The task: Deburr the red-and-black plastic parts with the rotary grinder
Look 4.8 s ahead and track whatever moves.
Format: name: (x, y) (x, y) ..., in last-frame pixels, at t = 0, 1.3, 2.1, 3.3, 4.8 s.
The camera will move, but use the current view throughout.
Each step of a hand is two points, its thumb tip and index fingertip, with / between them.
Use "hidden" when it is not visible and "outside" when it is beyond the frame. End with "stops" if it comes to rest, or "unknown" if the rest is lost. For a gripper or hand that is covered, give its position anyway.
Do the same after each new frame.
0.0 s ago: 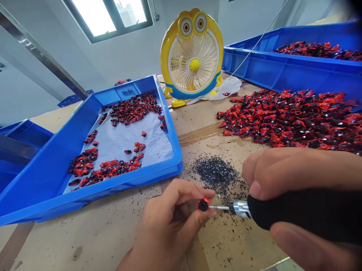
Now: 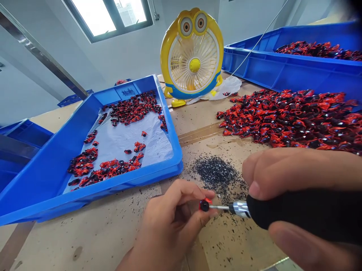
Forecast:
black rotary grinder handpiece: (300, 213) (286, 216) (278, 211) (298, 189) (283, 207)
left hand: (209, 208)/(204, 205) (211, 212)/(210, 209) (211, 211)/(210, 208) (220, 215)/(210, 208) (211, 212)/(210, 210)
right hand: (274, 210)/(254, 194) (226, 217)/(237, 210) (228, 205)/(230, 206) (267, 196)/(255, 180) (232, 210)/(239, 211)

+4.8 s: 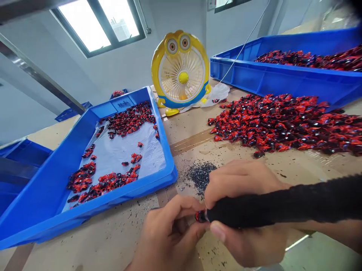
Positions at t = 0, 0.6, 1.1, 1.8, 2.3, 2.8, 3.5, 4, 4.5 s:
black rotary grinder handpiece: (255, 211) (352, 137) (241, 164) (255, 186) (275, 132) (272, 193) (259, 218) (249, 237) (245, 233)
red-and-black plastic part: hidden hidden hidden hidden (120, 151) (136, 199) (165, 220) (170, 217) (172, 218)
left hand: (204, 219)/(203, 218) (248, 102)/(243, 102) (185, 105)/(180, 117) (136, 162)/(136, 156) (130, 151)/(128, 145) (155, 199)/(147, 191) (177, 224)/(174, 210) (180, 227)/(179, 204) (181, 231)/(182, 206)
right hand: (215, 216)/(220, 217) (219, 156)/(209, 131) (189, 171)/(184, 155) (206, 197)/(216, 190) (215, 147)/(213, 152) (214, 188)/(217, 189) unknown

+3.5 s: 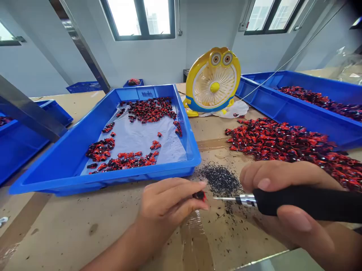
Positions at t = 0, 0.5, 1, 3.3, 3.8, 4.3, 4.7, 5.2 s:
black rotary grinder handpiece: (303, 196) (295, 206) (286, 207) (285, 154) (291, 153) (306, 170) (298, 193) (275, 198)
red-and-black plastic part: (199, 196) (201, 195) (202, 196) hidden hidden (196, 187) (202, 189) (202, 191)

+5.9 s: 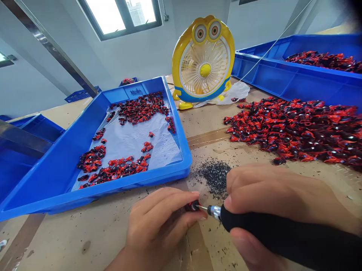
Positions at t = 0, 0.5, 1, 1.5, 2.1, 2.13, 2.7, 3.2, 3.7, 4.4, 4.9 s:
black rotary grinder handpiece: (277, 234) (270, 224) (273, 218) (271, 215) (263, 206) (263, 205) (267, 205) (291, 211) (287, 218) (272, 218) (266, 214)
left hand: (204, 211)/(199, 200) (203, 209)/(200, 201) (197, 200)/(198, 199) (195, 198)/(199, 198) (197, 199)/(199, 195) (198, 200)/(200, 195) (197, 201)/(205, 203) (197, 198)/(197, 197) (203, 208)/(196, 197) (202, 205)/(197, 198) (207, 209)/(202, 202)
right hand: (219, 223)/(229, 223) (212, 244)/(225, 213) (215, 231)/(229, 210) (214, 219)/(225, 205) (213, 198)/(220, 194) (213, 197)/(221, 194) (225, 198)/(226, 205) (213, 228)/(228, 204) (226, 212)/(233, 204) (226, 205)/(226, 210) (221, 203)/(225, 208)

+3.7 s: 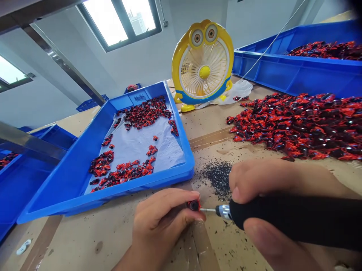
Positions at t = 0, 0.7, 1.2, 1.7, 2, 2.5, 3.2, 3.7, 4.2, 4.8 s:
black rotary grinder handpiece: (286, 218) (272, 218) (267, 215) (263, 216) (261, 211) (263, 213) (261, 211) (269, 219) (295, 224) (291, 228)
left hand: (206, 209)/(199, 198) (205, 206)/(200, 199) (210, 210)/(206, 203) (207, 208)/(204, 204) (211, 213)/(204, 203) (210, 213)/(204, 203) (212, 217)/(202, 204) (210, 216)/(202, 204) (207, 212)/(198, 201) (209, 212)/(201, 202)
right hand: (226, 213)/(232, 205) (227, 205)/(226, 210) (222, 204)/(225, 209) (220, 203)/(223, 207) (217, 199)/(225, 207) (219, 203)/(226, 210) (216, 195)/(223, 200) (212, 209)/(224, 210) (231, 220)/(244, 209) (234, 203)/(244, 204)

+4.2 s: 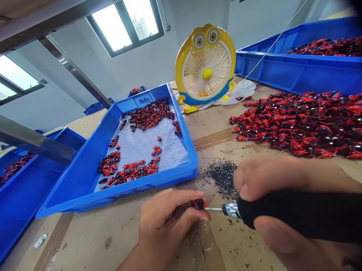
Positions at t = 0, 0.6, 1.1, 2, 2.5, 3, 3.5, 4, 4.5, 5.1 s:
black rotary grinder handpiece: (294, 215) (290, 217) (281, 221) (278, 230) (275, 225) (307, 226) (303, 223) (295, 219) (280, 224) (276, 218)
left hand: (211, 208)/(203, 198) (213, 207)/(206, 199) (213, 206)/(209, 201) (215, 211)/(207, 201) (212, 204)/(207, 202) (215, 207)/(203, 199) (214, 207)/(202, 202) (215, 205)/(203, 204) (210, 202)/(208, 205) (206, 200)/(207, 202)
right hand: (234, 211)/(247, 202) (237, 197)/(246, 198) (232, 205)/(236, 210) (229, 210)/(242, 222) (222, 207)/(229, 215) (257, 209)/(248, 204) (259, 205)/(251, 200) (219, 237)/(233, 201) (228, 207)/(235, 210) (218, 219)/(228, 202)

